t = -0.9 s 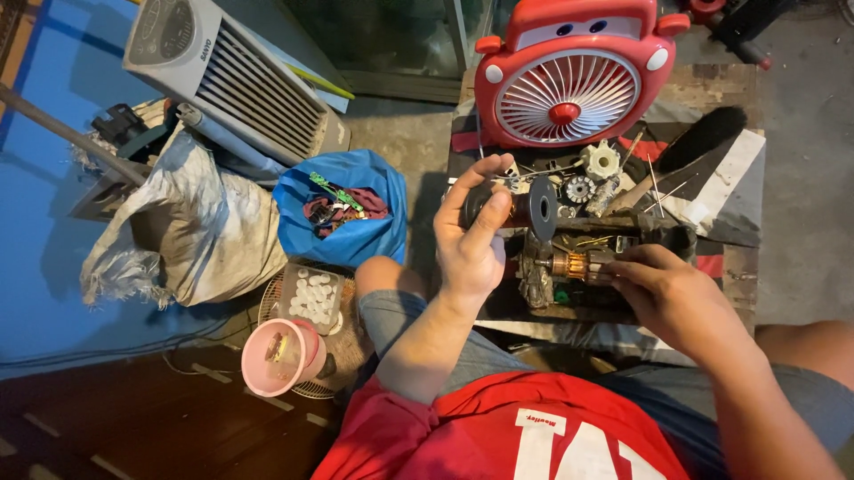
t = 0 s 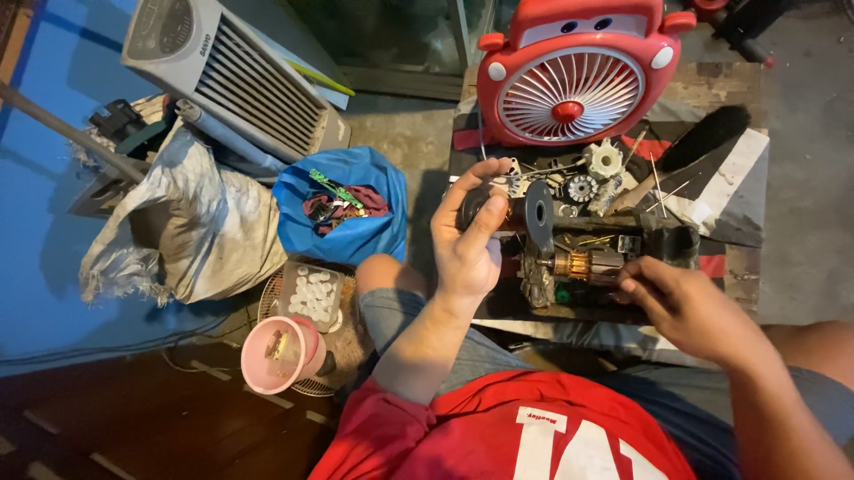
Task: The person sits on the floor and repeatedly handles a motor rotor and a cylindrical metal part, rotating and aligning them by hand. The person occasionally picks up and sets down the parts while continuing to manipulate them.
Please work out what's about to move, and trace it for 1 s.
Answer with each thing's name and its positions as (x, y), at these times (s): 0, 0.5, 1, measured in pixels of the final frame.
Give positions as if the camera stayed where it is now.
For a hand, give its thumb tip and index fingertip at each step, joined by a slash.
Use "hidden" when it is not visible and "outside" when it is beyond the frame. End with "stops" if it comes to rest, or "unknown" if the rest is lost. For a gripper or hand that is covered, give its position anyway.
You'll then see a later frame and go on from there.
right hand: (626, 287)/(625, 293) (632, 264)/(639, 267) (617, 288)/(607, 303)

